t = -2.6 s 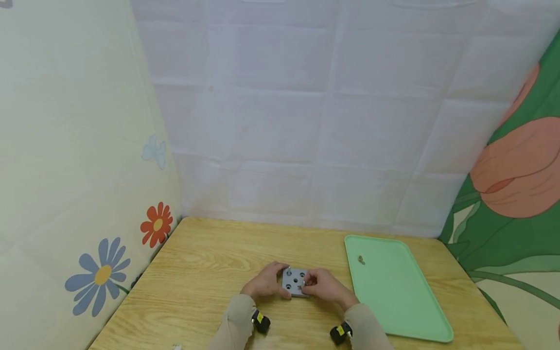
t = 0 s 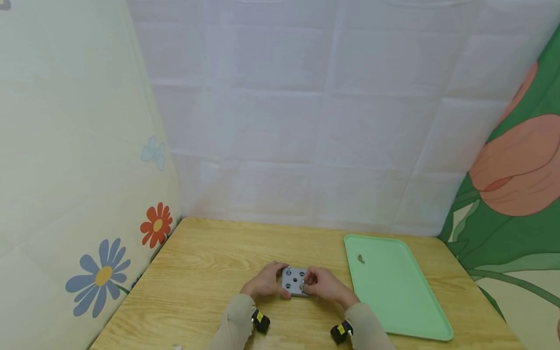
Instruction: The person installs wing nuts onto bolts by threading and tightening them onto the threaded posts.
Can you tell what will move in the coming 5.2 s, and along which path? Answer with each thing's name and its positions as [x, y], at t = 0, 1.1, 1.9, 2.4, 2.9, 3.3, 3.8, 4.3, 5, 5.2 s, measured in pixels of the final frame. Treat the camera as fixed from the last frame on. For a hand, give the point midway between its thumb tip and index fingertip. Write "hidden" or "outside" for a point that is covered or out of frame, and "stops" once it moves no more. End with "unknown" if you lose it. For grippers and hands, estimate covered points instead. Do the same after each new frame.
small metal wing nut: [303, 285] [302, 285] [302, 285] [302, 284] [300, 286] [291, 284] stops
right hand: [305, 290] [307, 290] [304, 291] [304, 291] [309, 284] [320, 277] [329, 271] [340, 263] [364, 257] [368, 256]

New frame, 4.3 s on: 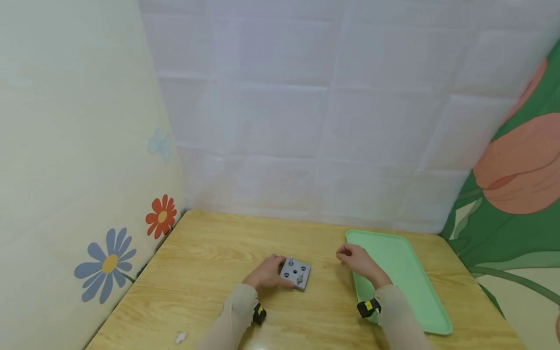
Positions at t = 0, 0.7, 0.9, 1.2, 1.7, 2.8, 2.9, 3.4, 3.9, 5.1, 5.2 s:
small metal wing nut: [362, 254] [362, 254] [362, 254] [362, 254] [363, 250] [365, 254] [363, 253] [348, 247] [319, 256] [300, 259] [300, 259]
right hand: [341, 258] [366, 252] [369, 252] [366, 251] [365, 255] [369, 257] [367, 256] [351, 250] [322, 260] [302, 263] [302, 264]

